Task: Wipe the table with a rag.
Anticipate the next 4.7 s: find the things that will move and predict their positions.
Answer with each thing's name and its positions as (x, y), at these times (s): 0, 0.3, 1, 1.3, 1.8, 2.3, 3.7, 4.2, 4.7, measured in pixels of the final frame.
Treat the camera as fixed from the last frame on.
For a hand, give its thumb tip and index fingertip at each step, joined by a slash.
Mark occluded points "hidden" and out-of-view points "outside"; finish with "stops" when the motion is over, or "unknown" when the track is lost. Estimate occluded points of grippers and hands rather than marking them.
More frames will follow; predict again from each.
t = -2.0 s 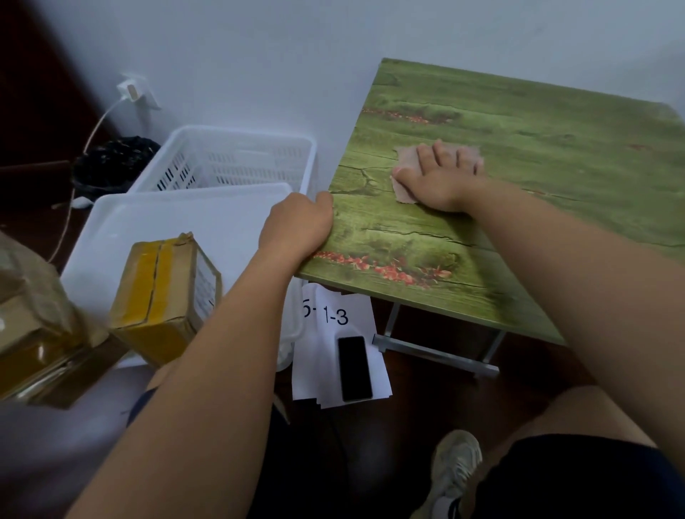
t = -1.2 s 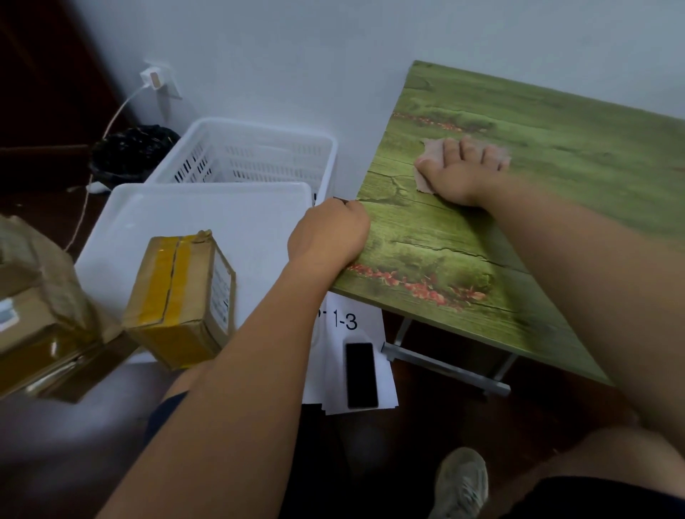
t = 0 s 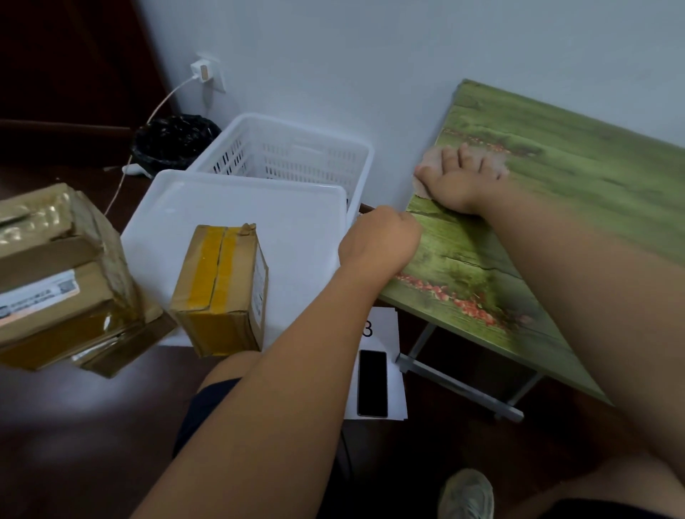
small pinkish-beige rag: (458, 171) (452, 186) (436, 227) (428, 243) (420, 271) (422, 276) (454, 181) (458, 162) (462, 148)
left hand: (395, 216)/(399, 232) (380, 216)/(388, 226) (368, 194)/(393, 227) (354, 192)/(392, 236) (345, 205)/(383, 238) (354, 216)/(379, 239) (417, 191)/(408, 199) (442, 205)/(422, 196) (471, 216)/(439, 191)
right hand: (419, 167)/(449, 149) (409, 182)/(440, 159) (383, 222)/(424, 191) (379, 248)/(416, 206) (366, 279)/(406, 231) (375, 291)/(401, 239) (415, 178)/(441, 155) (423, 157)/(449, 139) (430, 142)/(455, 126)

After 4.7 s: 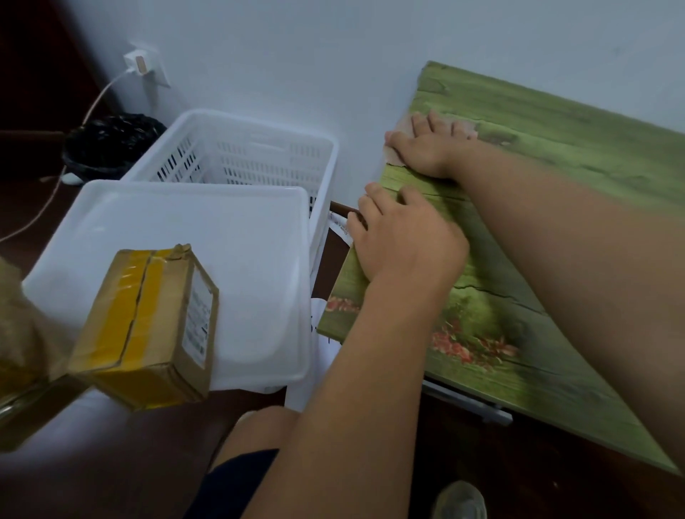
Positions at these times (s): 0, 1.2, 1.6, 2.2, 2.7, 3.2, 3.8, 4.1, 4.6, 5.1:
small pinkish-beige rag: (428, 139) (435, 106) (441, 95) (443, 84) (450, 94) (461, 136) (485, 156) (489, 138) (483, 111) (481, 93)
left hand: (439, 223)/(402, 193) (455, 187)/(411, 188) (455, 189)/(418, 201) (432, 182)/(407, 189) (440, 203)/(407, 187) (445, 207)/(411, 175) (455, 172)/(430, 173) (464, 141)/(446, 126) (484, 140)/(456, 112) (487, 144)/(457, 113)
right hand: (391, 135)/(419, 115) (406, 99)/(428, 85) (412, 88)/(434, 76) (410, 74)/(427, 71) (417, 81)/(440, 78) (428, 130)/(452, 111) (452, 151)/(474, 129) (460, 131)/(478, 114) (457, 102)/(475, 90) (456, 85)/(471, 74)

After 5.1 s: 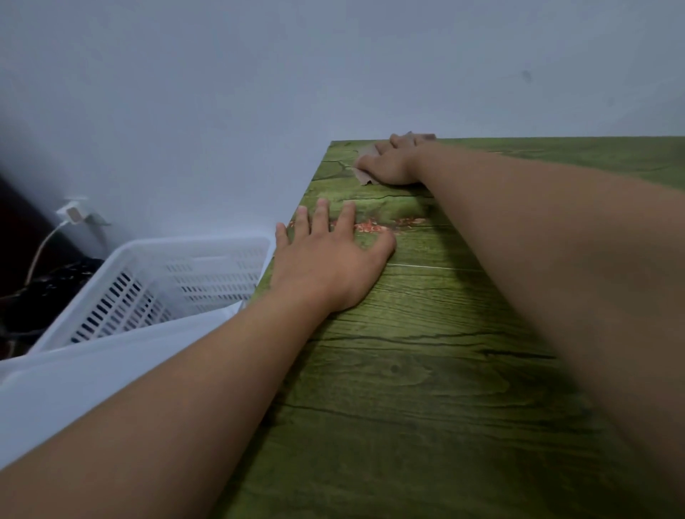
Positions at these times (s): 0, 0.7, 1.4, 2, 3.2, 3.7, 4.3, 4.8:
small pinkish-beige rag: (392, 157) (402, 178) (471, 288) (490, 251) (466, 161) (463, 155) (488, 192) (520, 251)
left hand: (389, 230)/(351, 196) (356, 213)/(351, 212) (361, 222)/(343, 222) (393, 235)/(367, 201) (397, 233)/(368, 198) stops
right hand: (356, 160)/(378, 141) (363, 182)/(387, 157) (411, 292)/(441, 238) (432, 250)/(462, 208) (426, 163)/(442, 146) (423, 154)/(438, 138) (441, 190)/(460, 164) (462, 250)/(481, 209)

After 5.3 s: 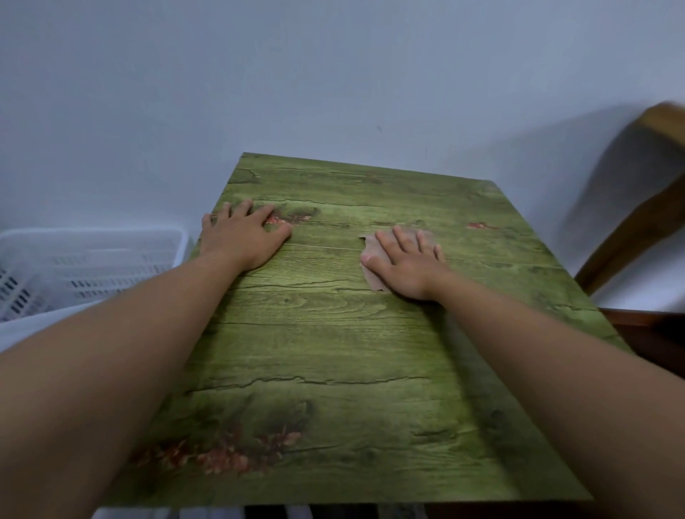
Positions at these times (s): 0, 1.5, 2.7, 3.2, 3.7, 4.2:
small pinkish-beige rag: (399, 258) (385, 194) (381, 182) (358, 196) (307, 210) (472, 232)
left hand: (290, 223)/(271, 202) (289, 224)/(272, 202) (288, 224)/(271, 201) (287, 222)/(271, 202) (270, 217)/(260, 204) (283, 221)/(272, 205)
right hand: (366, 255)/(378, 230) (358, 189)/(371, 176) (353, 176)/(367, 166) (328, 193)/(346, 178) (274, 212)/(287, 190) (443, 225)/(456, 210)

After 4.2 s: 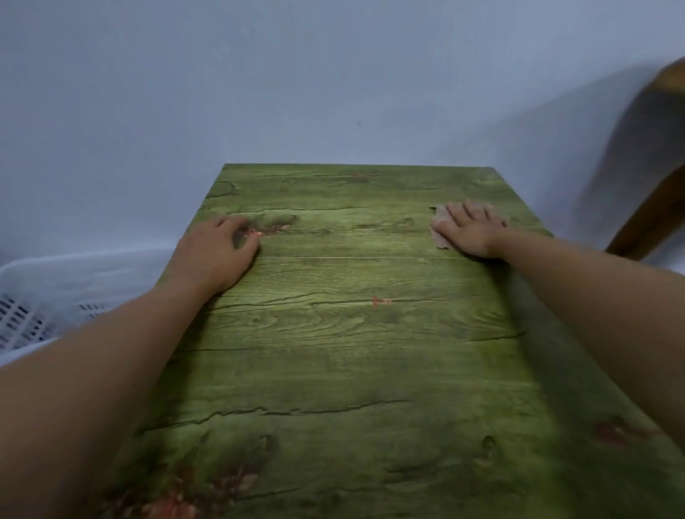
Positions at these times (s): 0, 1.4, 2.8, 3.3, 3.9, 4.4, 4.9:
small pinkish-beige rag: (467, 226) (433, 227) (453, 191) (429, 187) (420, 184) (475, 185) (371, 187)
left hand: (256, 233)/(246, 217) (278, 226)/(262, 225) (351, 208)/(334, 189) stops
right hand: (433, 221)/(449, 203) (398, 220)/(415, 201) (422, 185)/(438, 171) (400, 180)/(421, 168) (394, 179)/(408, 167) (446, 181)/(469, 172) (343, 186)/(360, 169)

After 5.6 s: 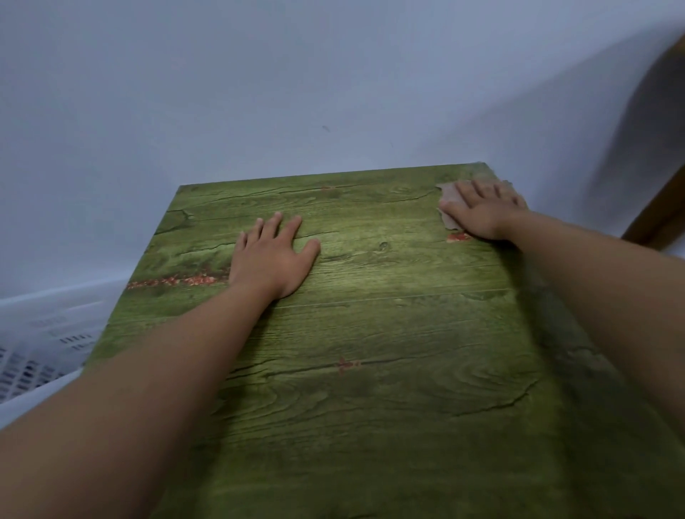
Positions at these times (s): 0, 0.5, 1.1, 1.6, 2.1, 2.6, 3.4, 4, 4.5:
small pinkish-beige rag: (477, 205) (392, 210) (451, 214) (420, 225) (410, 231) (506, 238) (483, 258) (392, 329) (314, 459)
left hand: (317, 236)/(297, 212) (317, 237)/(297, 212) (316, 236)/(297, 212) (315, 236)/(296, 211) (307, 236)/(297, 212) (309, 236)/(297, 213) (282, 233)/(281, 247) (280, 300)/(276, 271) (214, 427)/(196, 375)
right hand: (441, 201)/(458, 181) (356, 211)/(372, 185) (414, 213)/(431, 187) (380, 225)/(400, 196) (373, 232)/(389, 203) (465, 234)/(489, 209) (442, 255)/(459, 224) (342, 341)/(364, 283) (241, 515)/(274, 400)

